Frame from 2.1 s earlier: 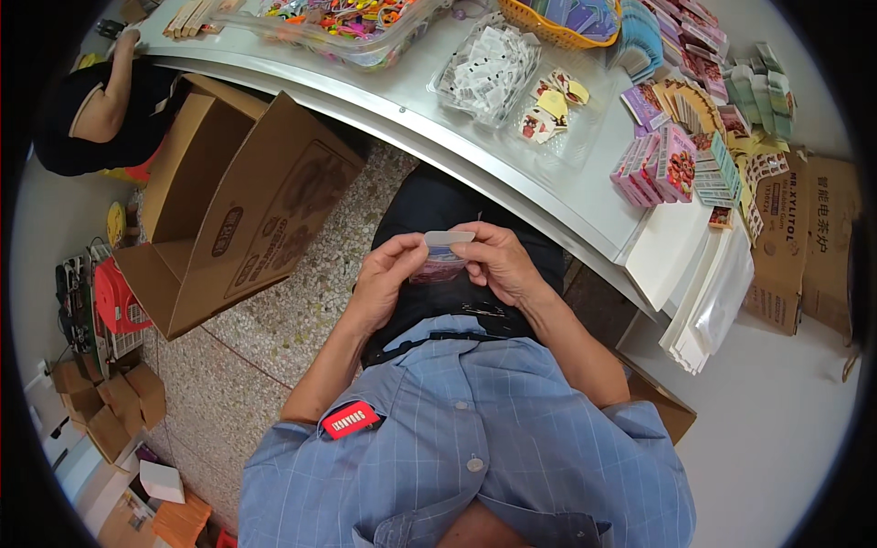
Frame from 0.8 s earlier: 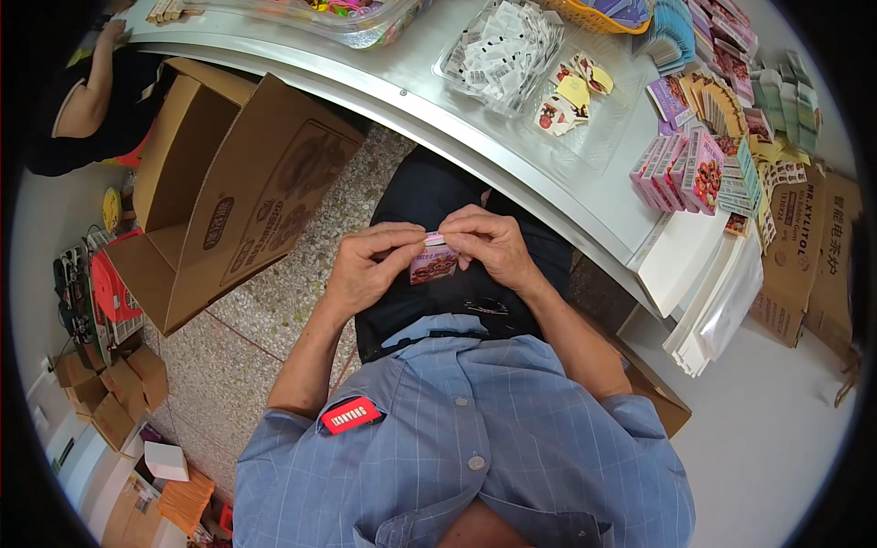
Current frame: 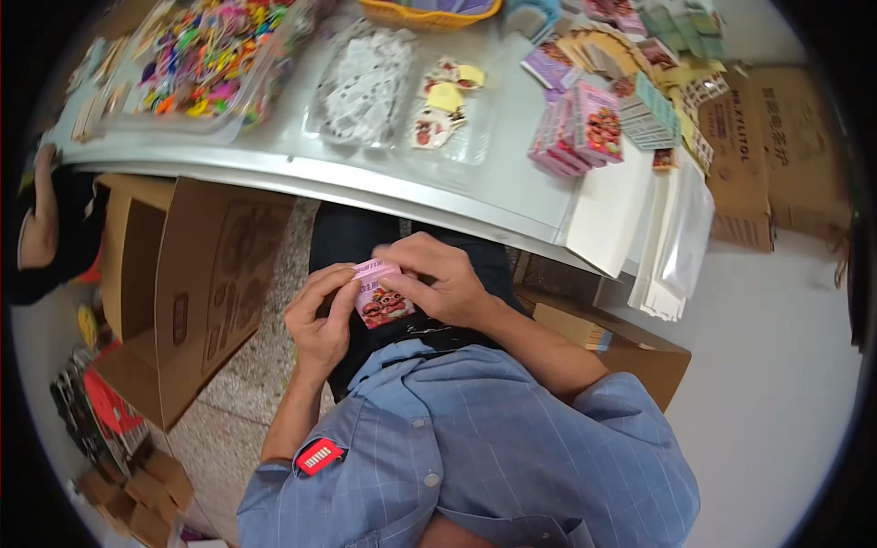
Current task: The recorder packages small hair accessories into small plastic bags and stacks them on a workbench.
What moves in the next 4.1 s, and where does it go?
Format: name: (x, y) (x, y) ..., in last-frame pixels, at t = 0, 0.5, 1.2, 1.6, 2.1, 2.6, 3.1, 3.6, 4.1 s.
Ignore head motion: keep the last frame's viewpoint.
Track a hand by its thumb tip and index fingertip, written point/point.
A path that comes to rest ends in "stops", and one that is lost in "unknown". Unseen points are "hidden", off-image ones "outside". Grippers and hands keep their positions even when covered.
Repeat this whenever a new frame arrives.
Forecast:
small pink printed box: (382, 293) (630, 127) (591, 142) (584, 155) (583, 181) (561, 207) (552, 203) (560, 194) (555, 191)
stack of pink printed boxes: (575, 133) (575, 133) (568, 170) (570, 135) (585, 136) (563, 155) (558, 148) (558, 140) (551, 140)
left hand: (362, 284)/(360, 272) (633, 91)/(593, 76) (610, 130)/(590, 142) (604, 149)/(585, 131) (595, 199)/(568, 99) (537, 220)/(564, 106) (525, 227)/(557, 106) (534, 211)/(551, 100) (529, 193)/(552, 99)
right hand: (395, 288)/(390, 255) (649, 118)/(650, 107) (608, 144)/(581, 126) (593, 165)/(585, 119) (569, 218)/(604, 120) (539, 228)/(589, 122) (524, 223)/(587, 121) (556, 237)/(589, 119) (564, 110)/(551, 77)

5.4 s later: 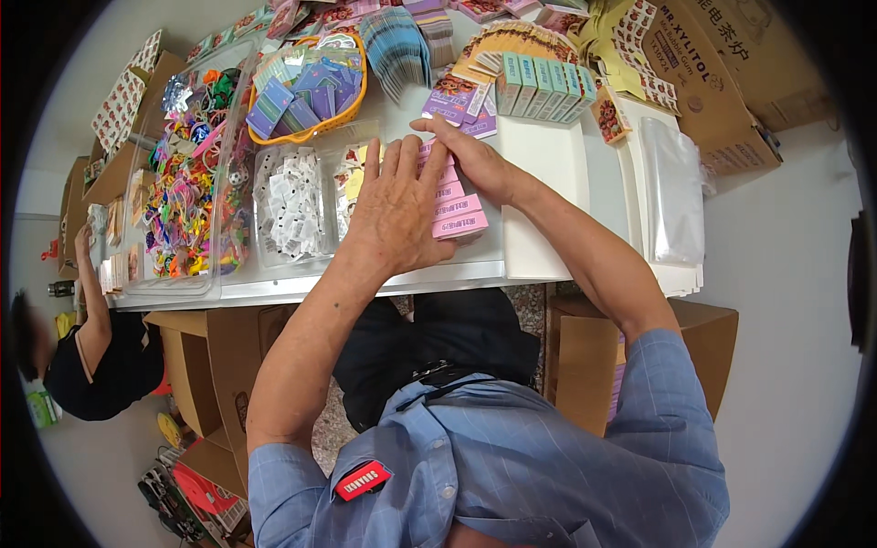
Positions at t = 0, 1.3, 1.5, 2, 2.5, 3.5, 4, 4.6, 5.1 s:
small pink printed box: (460, 226) (581, 121) (591, 126) (586, 130) (591, 128) (591, 122) (596, 121) (607, 125) (607, 125)
stack of pink printed boxes: (449, 185) (547, 104) (555, 112) (543, 120) (548, 120) (554, 119) stops
purple printed carton: (455, 99) (455, 99) (455, 99) (455, 99) (455, 99) (455, 99) (455, 99) (455, 99) (477, 109)
stack of flat purple cartons: (478, 119) (478, 119) (478, 119) hidden hidden hidden hidden hidden (494, 129)
left hand: (447, 236)/(438, 142) (567, 146)/(511, 83) (580, 147)/(525, 90) (522, 145)/(525, 89) (531, 147)/(529, 81) (523, 143)/(537, 94) (521, 140)/(544, 100) (507, 133)/(507, 84) (472, 106)/(443, 118)
right hand: (438, 118)/(412, 132) (551, 169)/(592, 117) (559, 162)/(591, 118) (552, 161)/(579, 117) (547, 157)/(580, 110) (564, 161)/(579, 125) (575, 161)/(580, 136) (582, 163)/(586, 145) (580, 161)/(585, 143)

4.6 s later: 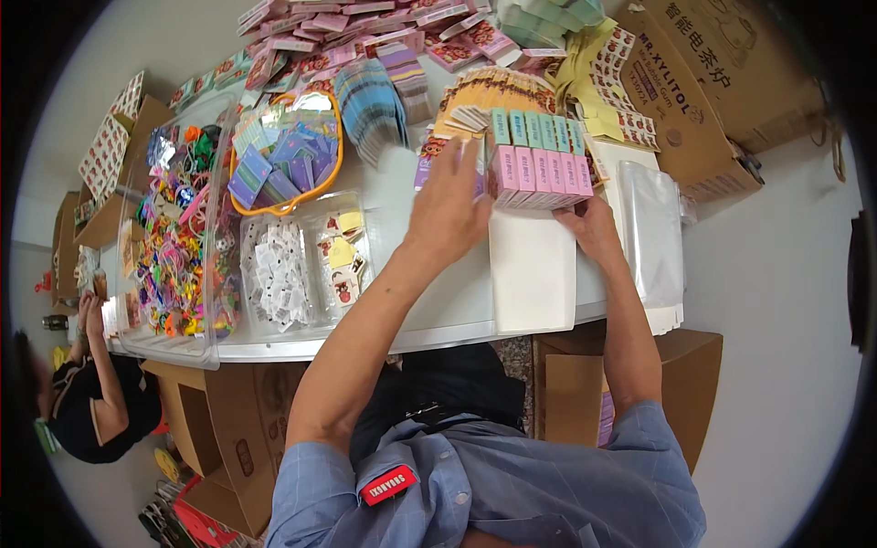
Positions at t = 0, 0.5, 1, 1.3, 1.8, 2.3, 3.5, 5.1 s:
purple printed carton: (429, 164) (453, 165) (438, 166) (439, 182) (441, 162) (426, 179) (456, 259) (392, 379)
stack of flat purple cartons: hidden (467, 188) (458, 194) (448, 214) (449, 203) (444, 235) (507, 276) (434, 253)
left hand: (483, 196)/(482, 146) (449, 162)/(420, 174) (439, 174)/(425, 193) (430, 190)/(411, 197) (431, 171)/(414, 182) (413, 211)/(413, 224) (444, 277)/(463, 292) (411, 412)/(424, 345)
right hand: (560, 212)/(563, 192) (557, 211)/(563, 191) (556, 211)/(559, 193) (559, 212)/(563, 191) (556, 211)/(562, 189) (558, 213)/(563, 190) (504, 273)/(498, 256) (438, 374)/(443, 349)

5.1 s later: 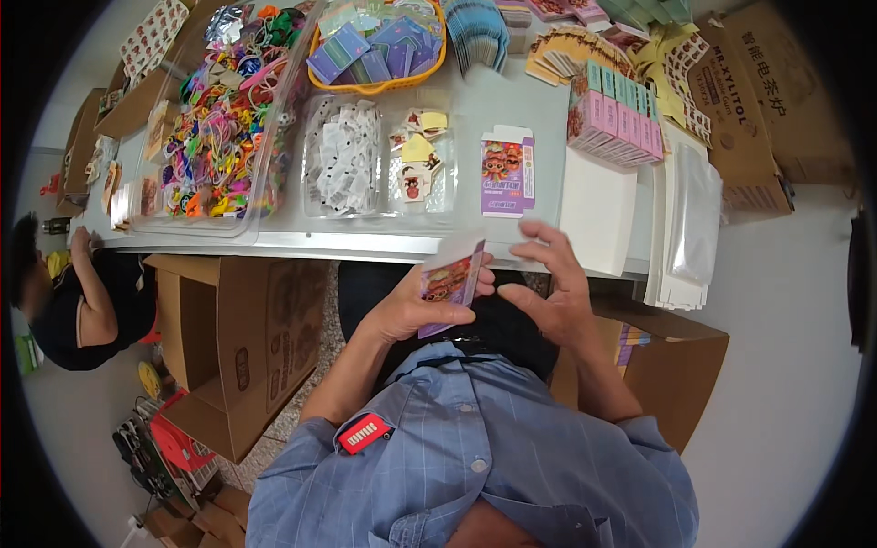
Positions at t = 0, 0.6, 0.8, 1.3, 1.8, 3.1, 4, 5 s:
purple printed carton: (451, 285) (466, 299) (481, 301) (484, 324) (481, 333) (487, 306) (411, 282) (400, 257)
left hand: (467, 322)/(483, 258) (461, 289)/(446, 270) (468, 297)/(450, 263) (475, 310)/(473, 303) (470, 307)/(473, 299) (448, 316)/(451, 305) (414, 289)/(414, 274) (399, 267)/(390, 245)
right hand: (506, 284)/(515, 258) (477, 286)/(487, 254) (492, 287)/(500, 262) (495, 310)/(498, 307) (500, 308)/(500, 290) (504, 320)/(503, 310) (431, 161)/(416, 143) (411, 208)/(405, 203)

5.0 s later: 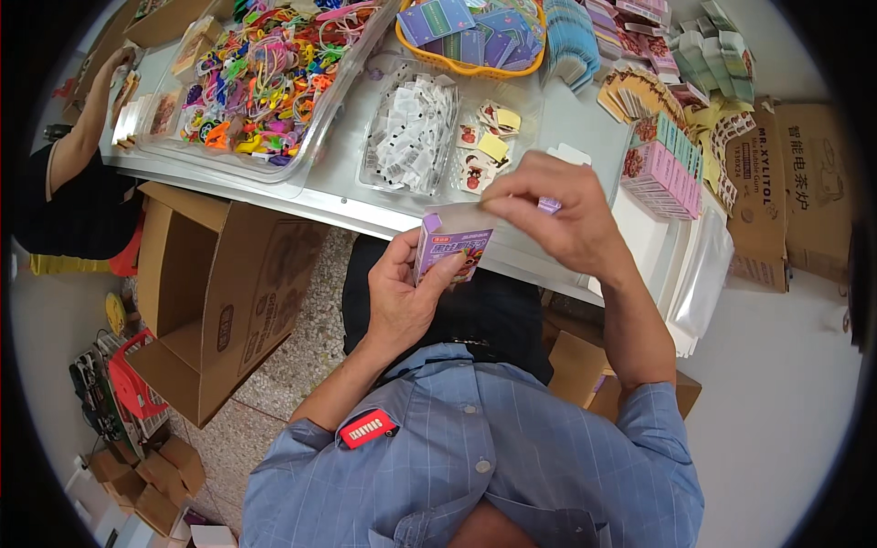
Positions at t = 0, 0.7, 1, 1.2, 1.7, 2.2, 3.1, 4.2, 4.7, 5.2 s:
purple printed carton: (454, 248) (435, 246) (445, 264) (439, 266) (453, 297) (461, 295) (430, 282) (405, 278) (398, 268) (406, 261)
blue and pink picture card: hidden hidden hidden (508, 79) (485, 256) (475, 269) (427, 272) (404, 259) (397, 244) (408, 241)
left hand: (453, 258)/(444, 233) (428, 249)/(426, 224) (420, 245)/(424, 241) (427, 249)/(425, 236) (450, 274)/(440, 273) (434, 262)/(435, 274) (400, 251)/(403, 261) (377, 251)/(386, 257) (372, 246)/(377, 244) (396, 238)/(383, 234)
right hand: (500, 206)/(495, 198) (454, 38)/(429, 3) (464, 14)/outside (511, 85)/(527, 31) (491, 265)/(517, 238) (481, 276)/(491, 251) (402, 144)/(395, 116) (401, 150)/(400, 140) (440, 95)/(438, 95) (427, 243)/(423, 237)

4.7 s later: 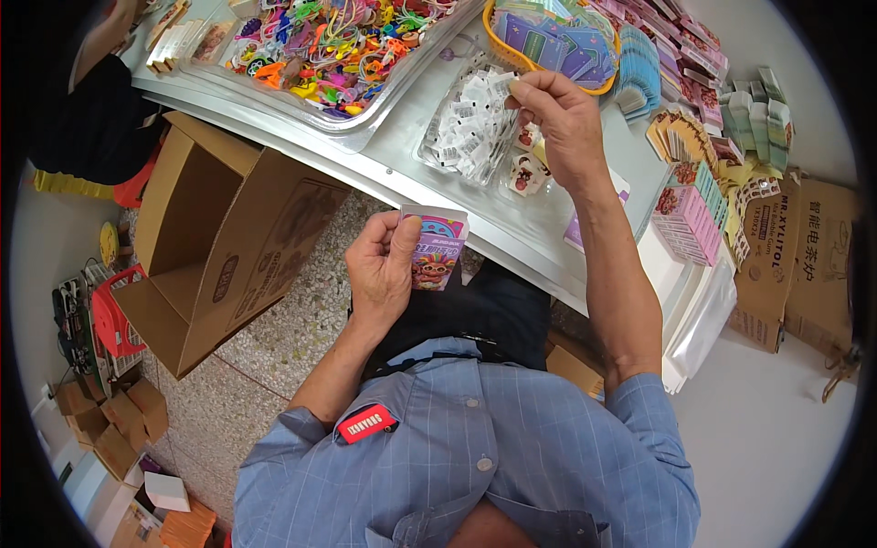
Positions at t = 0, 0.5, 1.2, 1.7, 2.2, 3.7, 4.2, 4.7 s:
purple printed carton: (434, 252) (445, 247) (429, 243) (426, 246) (449, 278) (474, 276) (517, 314) (507, 328)
blue and pink picture card: (438, 227) (451, 226) (431, 221) (442, 242) (454, 264) hidden (519, 307) (511, 323)
left hand: (414, 223)/(416, 223) (441, 221)/(426, 214) (407, 213)/(402, 213) (423, 220)/(413, 216) (435, 261)/(430, 247) (480, 295)/(470, 249) (509, 326)/(506, 294) (503, 337)/(506, 316)
right hand: (516, 92)/(512, 90) (476, 233)/(473, 226) (460, 132)/(464, 123) (469, 241)/(461, 227) (413, 43)/(393, 41) (514, 286)/(497, 264) (566, 313)/(561, 296) (531, 330)/(526, 316)

